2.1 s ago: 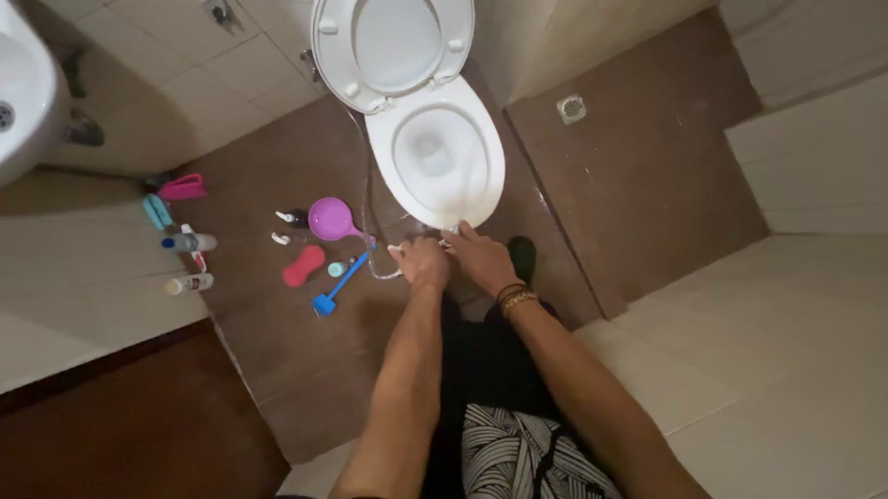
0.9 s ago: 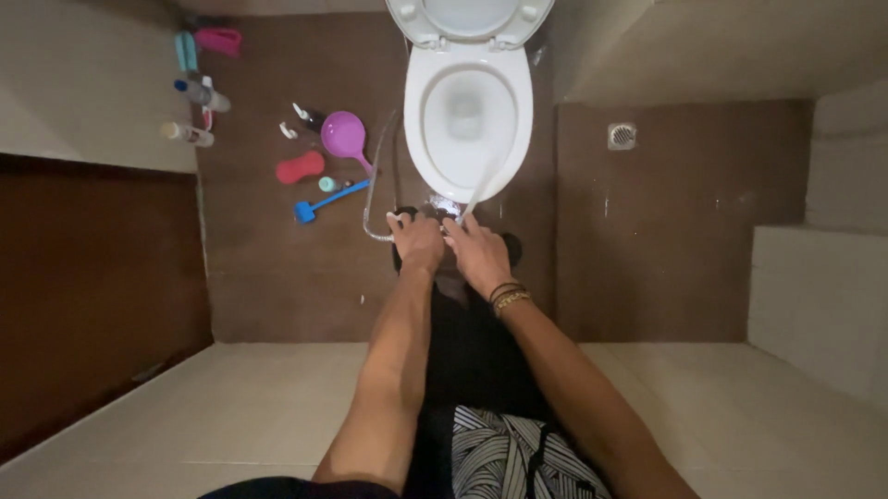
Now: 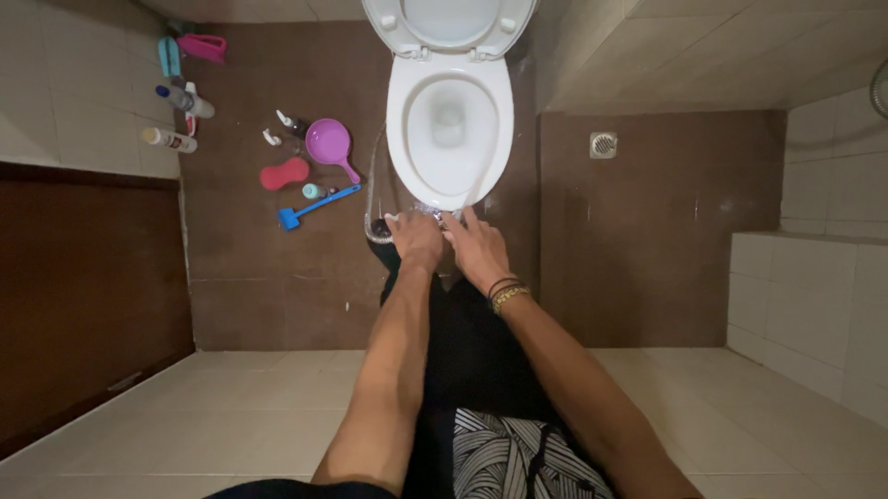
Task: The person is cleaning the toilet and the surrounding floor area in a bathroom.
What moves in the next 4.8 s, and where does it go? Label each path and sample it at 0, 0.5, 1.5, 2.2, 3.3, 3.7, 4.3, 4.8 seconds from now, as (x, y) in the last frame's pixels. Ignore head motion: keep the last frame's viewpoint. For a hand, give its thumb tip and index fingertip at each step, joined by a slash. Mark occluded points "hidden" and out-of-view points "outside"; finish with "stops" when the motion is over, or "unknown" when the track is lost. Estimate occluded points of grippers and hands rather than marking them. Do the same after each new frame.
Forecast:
handheld bidet sprayer with hose: (443, 223) (440, 212) (428, 205) (430, 214) (424, 220) (422, 222) stops
left hand: (437, 231)/(428, 222) (444, 223)/(430, 206) (425, 208)/(420, 203) (426, 213)/(419, 208) (434, 224)/(416, 220) (431, 230)/(418, 229) (420, 232)/(415, 225) (428, 234)/(418, 229)
right hand: (447, 235)/(443, 212) (443, 221)/(440, 198) (428, 214)/(424, 189) (434, 220)/(419, 200) (428, 224)/(410, 208) (427, 227)/(407, 210) (426, 230)/(408, 213) (425, 234)/(412, 214)

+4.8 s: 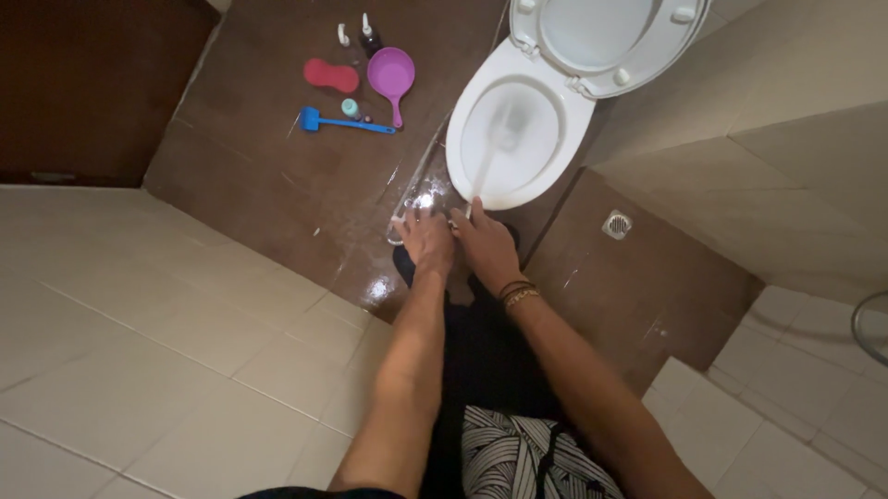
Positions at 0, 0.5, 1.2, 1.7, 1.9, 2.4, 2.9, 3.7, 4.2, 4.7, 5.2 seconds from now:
handheld bidet sprayer with hose: (452, 225) (461, 220) (463, 220) (463, 216) (461, 217) (471, 216) (470, 215) (468, 216) (468, 214) (463, 213) (460, 212)
left hand: (451, 232)/(443, 221) (452, 219)/(450, 212) (454, 214)/(450, 211) (456, 215)/(450, 204) (454, 211)/(453, 196) (461, 217)/(457, 205) (460, 213)/(457, 206) (455, 213)/(454, 206) (456, 208)/(455, 205) (451, 203)/(451, 203) (447, 203)/(448, 201)
right hand: (456, 233)/(456, 209) (464, 228)/(463, 204) (470, 227)/(467, 203) (467, 222)/(465, 201) (470, 224)/(463, 203) (475, 226)/(473, 199) (473, 225)/(474, 199) (471, 225)/(478, 200) (468, 221)/(480, 200) (465, 220)/(478, 201) (460, 220)/(475, 199)

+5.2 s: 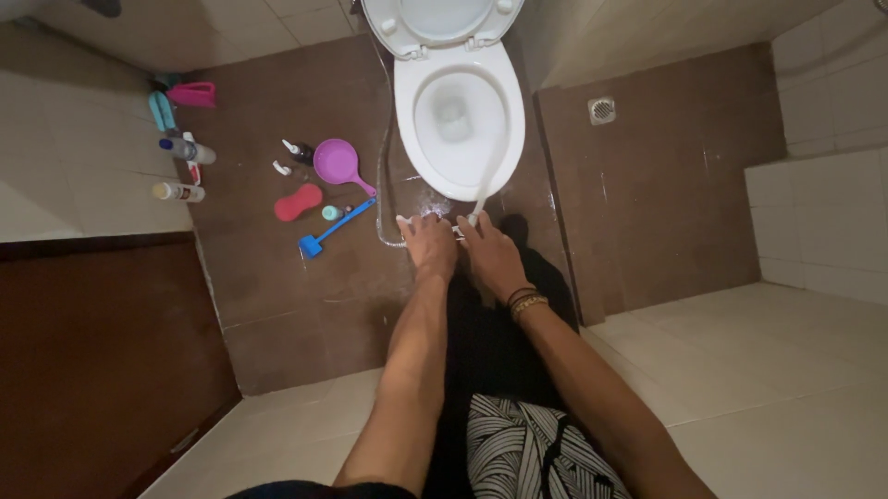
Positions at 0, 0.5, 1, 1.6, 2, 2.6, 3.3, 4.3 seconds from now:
handheld bidet sprayer with hose: (459, 233) (460, 225) (463, 220) (467, 224) (465, 223) (466, 224) (438, 221) (397, 217)
left hand: (446, 233)/(445, 229) (449, 232)/(447, 229) (447, 219)/(446, 215) (457, 229)/(449, 225) (470, 232)/(448, 226) (458, 226)/(447, 224) (431, 230)/(426, 227) (391, 222)/(390, 222)
right hand: (464, 242)/(461, 216) (465, 234)/(462, 208) (470, 228)/(463, 204) (475, 232)/(463, 210) (475, 233)/(462, 210) (478, 232)/(464, 212) (448, 229)/(434, 206) (401, 225)/(388, 200)

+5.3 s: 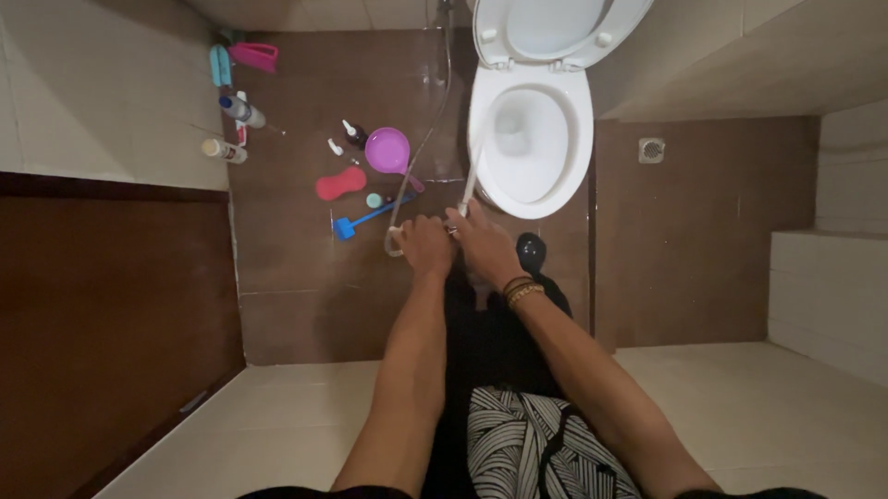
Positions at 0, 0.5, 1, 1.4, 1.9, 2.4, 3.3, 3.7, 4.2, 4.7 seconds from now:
handheld bidet sprayer with hose: (452, 227) (461, 226) (483, 222) (497, 221) (504, 225) (508, 226) (505, 227) (492, 230) stops
left hand: (439, 226)/(438, 228) (451, 224)/(447, 226) (472, 224)/(467, 219) (497, 229)/(481, 221) (502, 233)/(482, 224) (501, 236)/(485, 227) (501, 235)/(485, 225) (476, 236)/(474, 232) (467, 226)/(464, 230) (465, 224)/(461, 226)
right hand: (457, 234)/(451, 210) (464, 233)/(461, 207) (491, 228)/(487, 203) (508, 231)/(504, 205) (519, 232)/(514, 208) (525, 232)/(518, 209) (515, 236)/(514, 211) (504, 241)/(505, 217) (497, 242)/(498, 217) (494, 244)/(502, 220)

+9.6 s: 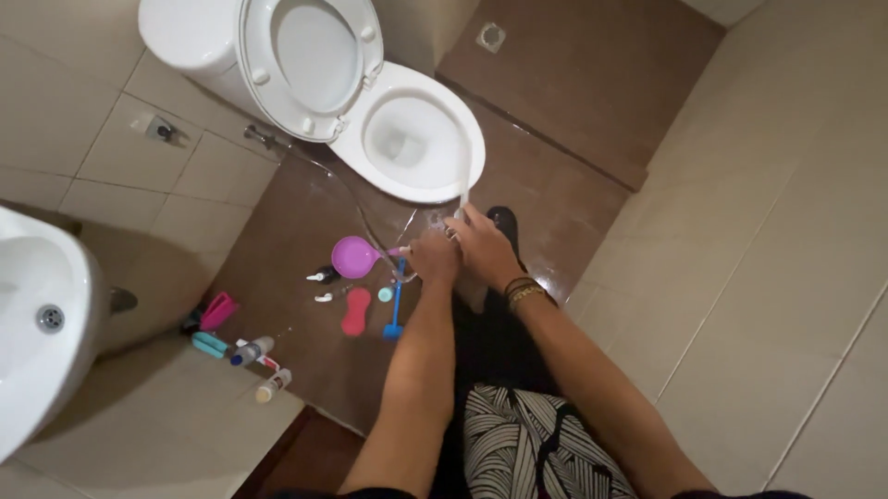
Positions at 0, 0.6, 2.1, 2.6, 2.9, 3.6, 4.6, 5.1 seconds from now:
handheld bidet sprayer with hose: (452, 231) (455, 237) (458, 279) (458, 289) (455, 290) (449, 276) (434, 267) (442, 277)
left hand: (450, 237)/(443, 240) (450, 244)/(445, 247) (459, 285)/(450, 288) (462, 295)/(457, 299) (458, 291)/(455, 300) (447, 279)/(450, 288) (441, 267)/(427, 260) (440, 273)/(434, 267)
right hand: (458, 237)/(448, 220) (462, 243)/(452, 225) (471, 287)/(453, 273) (468, 297)/(451, 283) (464, 294)/(447, 282) (455, 293)/(431, 269) (442, 276)/(420, 265) (452, 292)/(435, 274)

